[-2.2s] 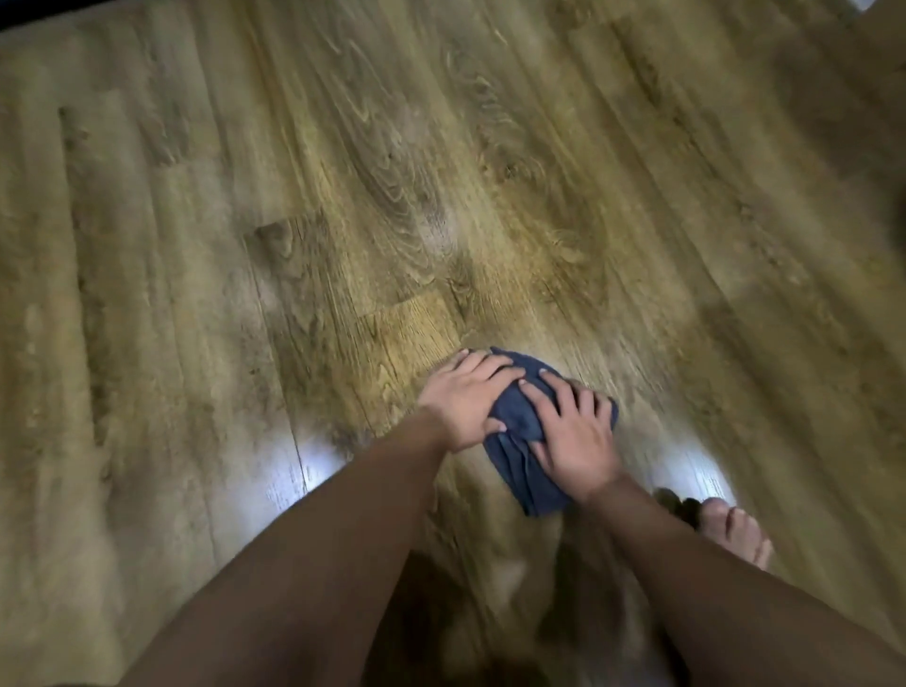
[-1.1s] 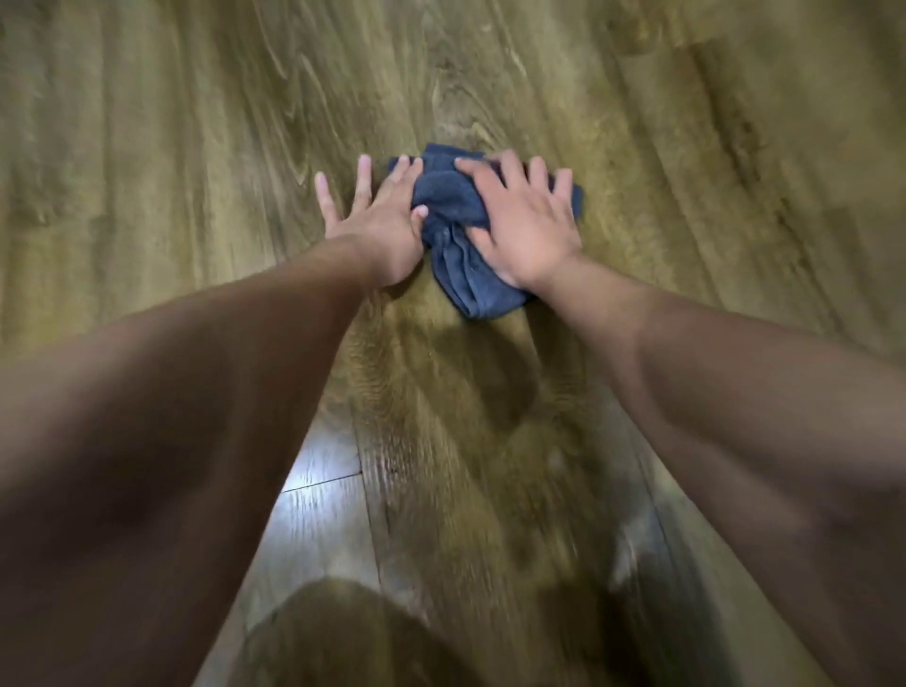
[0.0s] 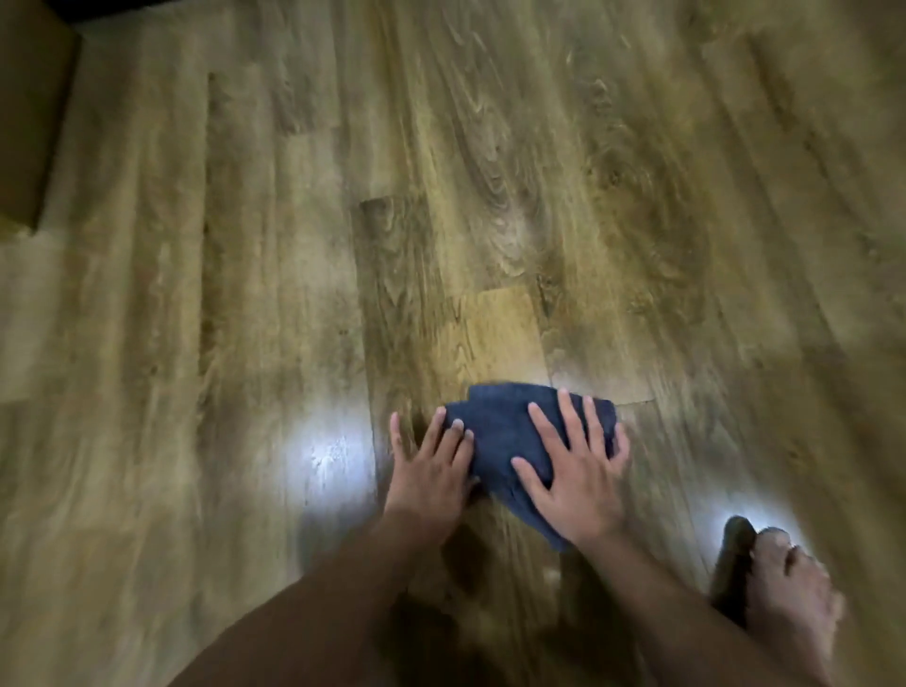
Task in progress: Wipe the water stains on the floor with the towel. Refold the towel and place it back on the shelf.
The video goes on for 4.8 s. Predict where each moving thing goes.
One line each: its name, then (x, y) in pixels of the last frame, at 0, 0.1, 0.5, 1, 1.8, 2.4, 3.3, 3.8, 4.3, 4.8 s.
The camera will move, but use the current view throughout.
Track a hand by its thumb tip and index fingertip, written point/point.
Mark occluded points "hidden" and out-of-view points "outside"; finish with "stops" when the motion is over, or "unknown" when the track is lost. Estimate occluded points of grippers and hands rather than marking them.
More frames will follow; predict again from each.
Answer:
dark blue-gray towel: (524, 446) (518, 456) (512, 433) (476, 230) (479, 188) (484, 402) hidden hidden hidden hidden
left hand: (474, 473)/(460, 430) (469, 484)/(453, 447) (490, 411)/(485, 392) (446, 204)/(439, 204) (444, 179)/(434, 180) (452, 391)/(448, 372) unknown
right hand: (518, 459)/(536, 408) (513, 464)/(531, 418) (521, 414)/(532, 392) (477, 192)/(485, 185) (461, 162)/(462, 153) (487, 413)/(488, 371) unknown

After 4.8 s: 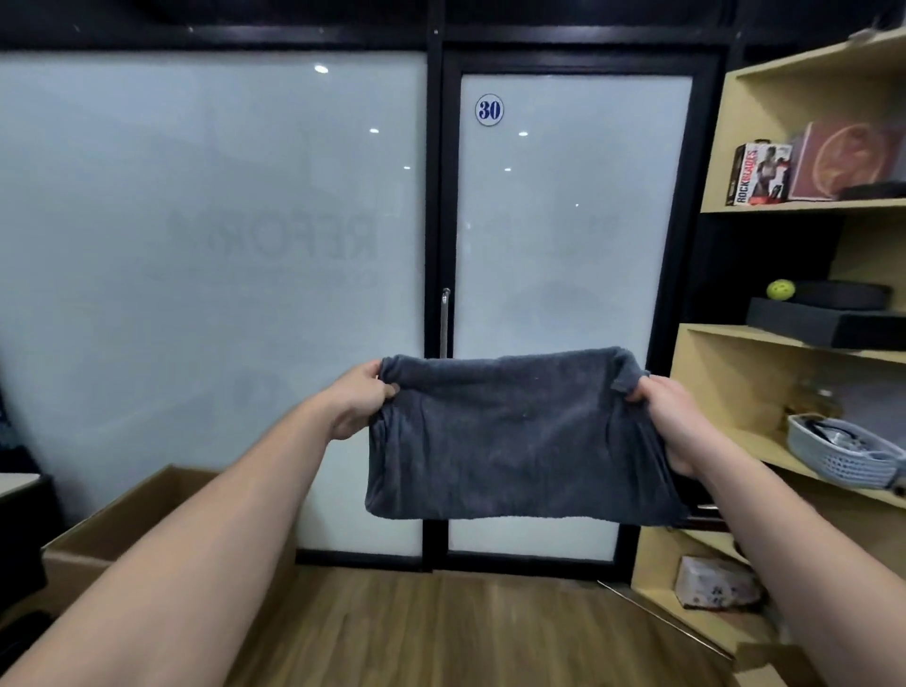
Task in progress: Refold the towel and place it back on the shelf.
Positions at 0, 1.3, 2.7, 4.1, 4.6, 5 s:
dark blue-gray towel: (521, 438) (521, 582) (500, 479) (541, 406) (562, 438) (569, 476)
left hand: (392, 391)/(412, 376) (426, 500)/(433, 508) (511, 415)/(486, 345) (490, 351)/(494, 354) (539, 372)/(529, 334) (590, 400)/(592, 395)
right hand: (629, 396)/(619, 396) (621, 525)/(636, 534) (517, 402)/(516, 378) (618, 333)/(605, 363) (564, 335)/(575, 368) (568, 362)/(569, 388)

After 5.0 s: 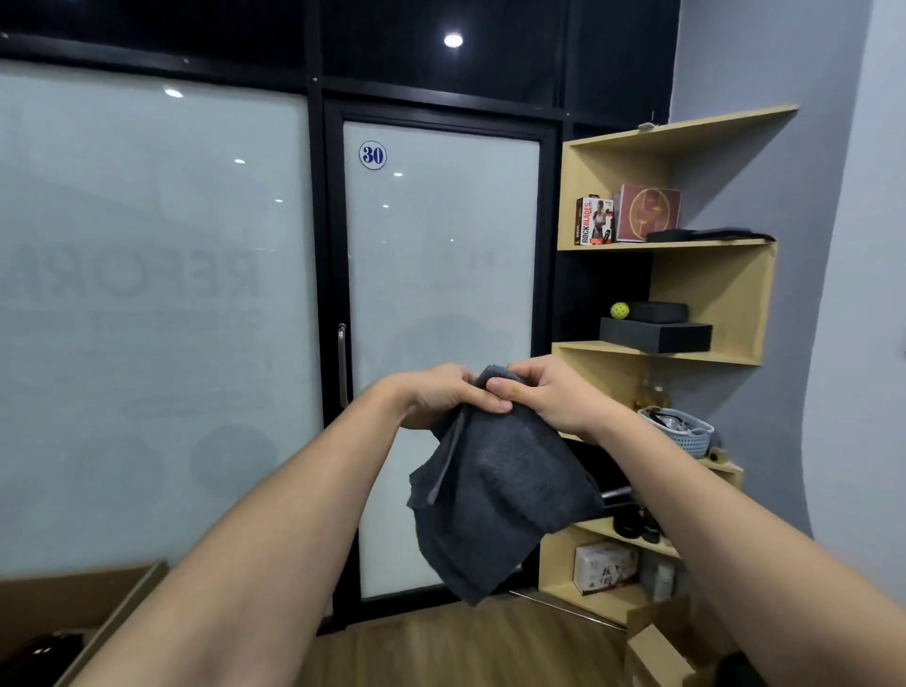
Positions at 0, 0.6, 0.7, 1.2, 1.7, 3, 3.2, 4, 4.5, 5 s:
dark blue-gray towel: (498, 482) (493, 481) (490, 482) (499, 456) (490, 451) (547, 465) (565, 456) (602, 441) (601, 427) (613, 439)
left hand: (508, 412)/(507, 409) (514, 414)/(519, 404) (505, 407)/(512, 398) (451, 399)/(444, 384) (443, 398)/(439, 382) (545, 405)/(535, 407) (555, 392)/(546, 392) (541, 412)/(535, 410) (540, 362)/(539, 365) (541, 373)/(543, 389)
right hand: (487, 382)/(492, 404) (510, 395)/(527, 419) (521, 408)/(534, 428) (555, 394)/(578, 407) (550, 387)/(548, 365) (571, 430)/(572, 429) (584, 400)/(588, 415) (636, 365)/(629, 389) (650, 362)/(634, 382) (665, 372)/(650, 375)

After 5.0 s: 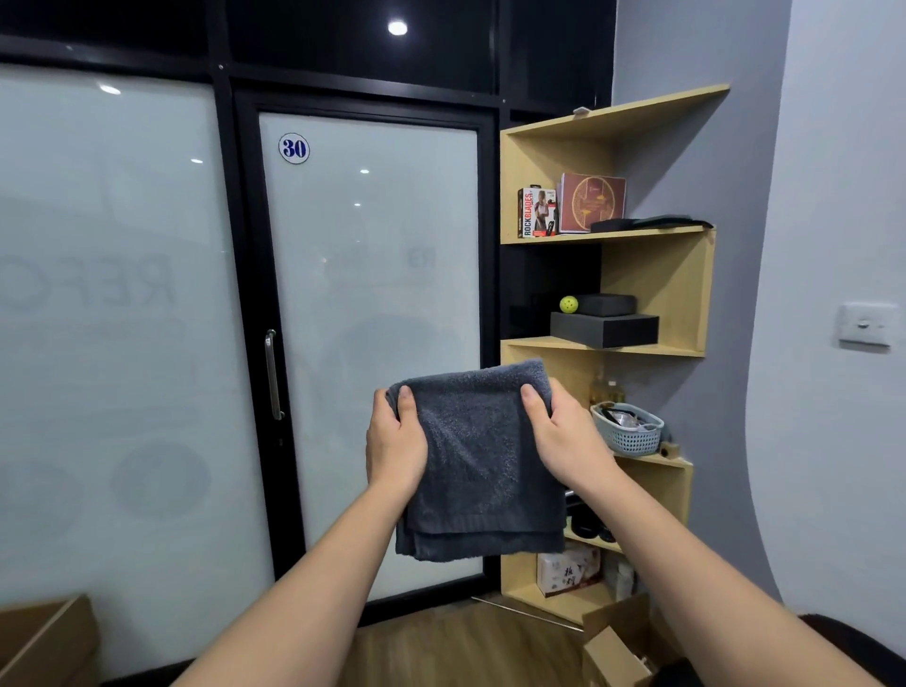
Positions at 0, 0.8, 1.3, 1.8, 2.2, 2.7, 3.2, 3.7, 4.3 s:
dark blue-gray towel: (476, 460) (498, 439) (529, 428) (555, 427) (561, 436) stops
left hand: (399, 387)/(407, 404) (453, 393)/(458, 406) (506, 426)/(498, 408) (533, 421)/(526, 411) (541, 429)/(536, 422) (550, 431)/(539, 425) (557, 431)/(541, 421) (562, 435)/(550, 423) (556, 425)/(550, 422)
right hand: (528, 382)/(518, 385) (527, 409)/(524, 403) (552, 402)/(549, 400) (568, 404)/(570, 403) (572, 421)/(575, 414) (567, 420)/(568, 415) (573, 435)/(575, 428) (564, 437)/(571, 428) (561, 432)/(570, 423)

